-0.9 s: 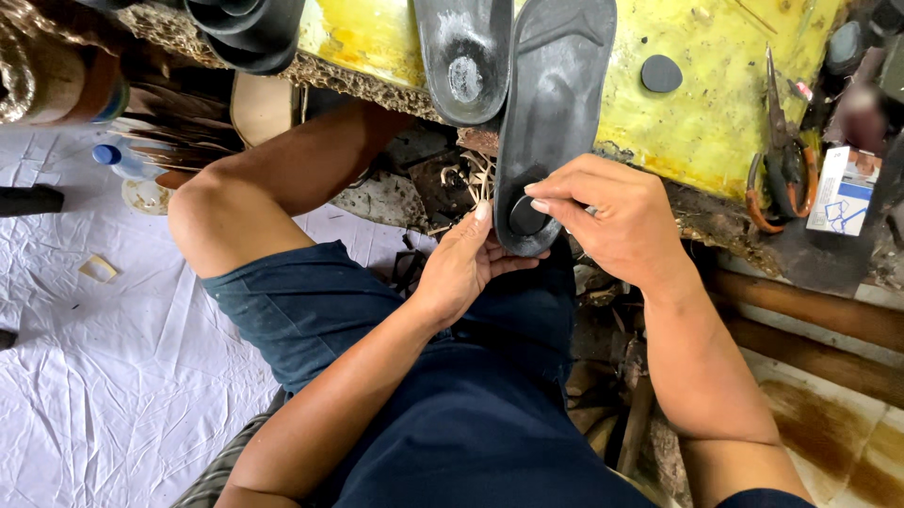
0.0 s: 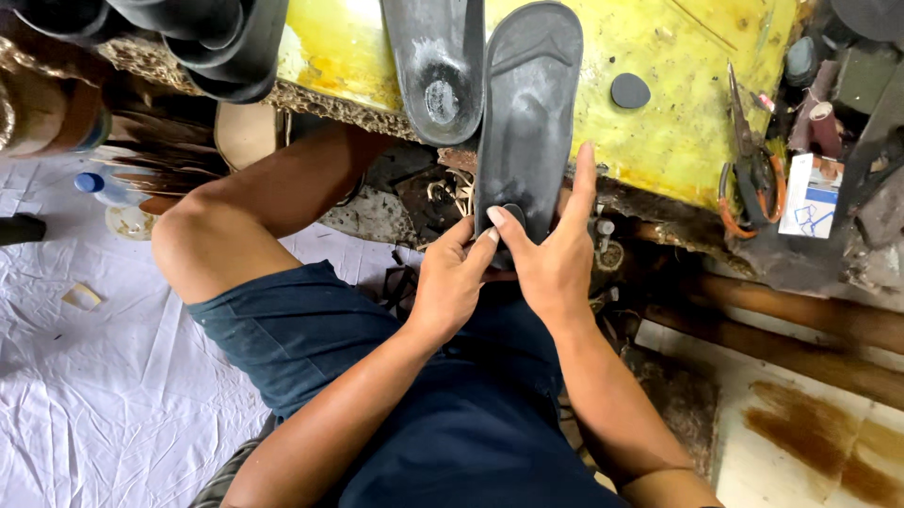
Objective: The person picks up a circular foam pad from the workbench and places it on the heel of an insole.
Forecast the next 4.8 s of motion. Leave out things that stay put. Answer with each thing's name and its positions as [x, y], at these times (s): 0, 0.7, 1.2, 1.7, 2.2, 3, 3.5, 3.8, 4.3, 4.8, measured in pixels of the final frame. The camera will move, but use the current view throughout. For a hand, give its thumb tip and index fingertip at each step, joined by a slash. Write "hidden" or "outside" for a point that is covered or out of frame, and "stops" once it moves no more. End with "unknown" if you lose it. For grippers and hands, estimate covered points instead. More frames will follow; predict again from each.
black molded insole: [525, 134] [524, 130] [640, 91] [559, 63] hidden hidden hidden hidden hidden hidden
round black foam pad: [510, 219] [503, 221] [596, 200] [489, 199] hidden hidden hidden hidden hidden hidden
black molded insole: [434, 35] [434, 35] [434, 35] [434, 35] [434, 35] outside [503, 134] [507, 136] [505, 131] [505, 127]
round black foam pad: [630, 92] [630, 92] [630, 92] [630, 92] [630, 92] [630, 92] [630, 92] [653, 98] [579, 188] [485, 229]
left hand: [493, 233]/[505, 220] [488, 238]/[495, 221] [435, 205]/[430, 161] [483, 230]/[454, 115] unknown
right hand: [502, 204]/[596, 144] [488, 211]/[566, 131] [614, 166]/[644, 121] [551, 208]/[580, 97] [586, 187]/[587, 155] [436, 127]/[454, 101] [659, 94]/[686, 59] [654, 113]/[663, 117] [604, 195]/[606, 173] [492, 221]/[490, 197]

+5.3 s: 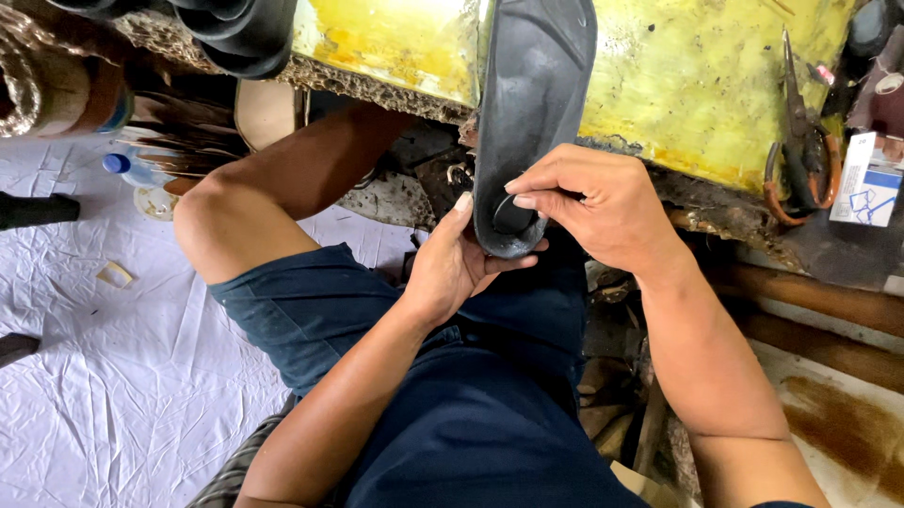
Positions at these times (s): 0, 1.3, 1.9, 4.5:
left hand: [470, 199]/[520, 196] [470, 202]/[516, 194] [505, 229]/[514, 197] unknown
right hand: [516, 192]/[511, 188] [514, 194]/[507, 189] [552, 182]/[556, 157] [641, 137]/[665, 88]

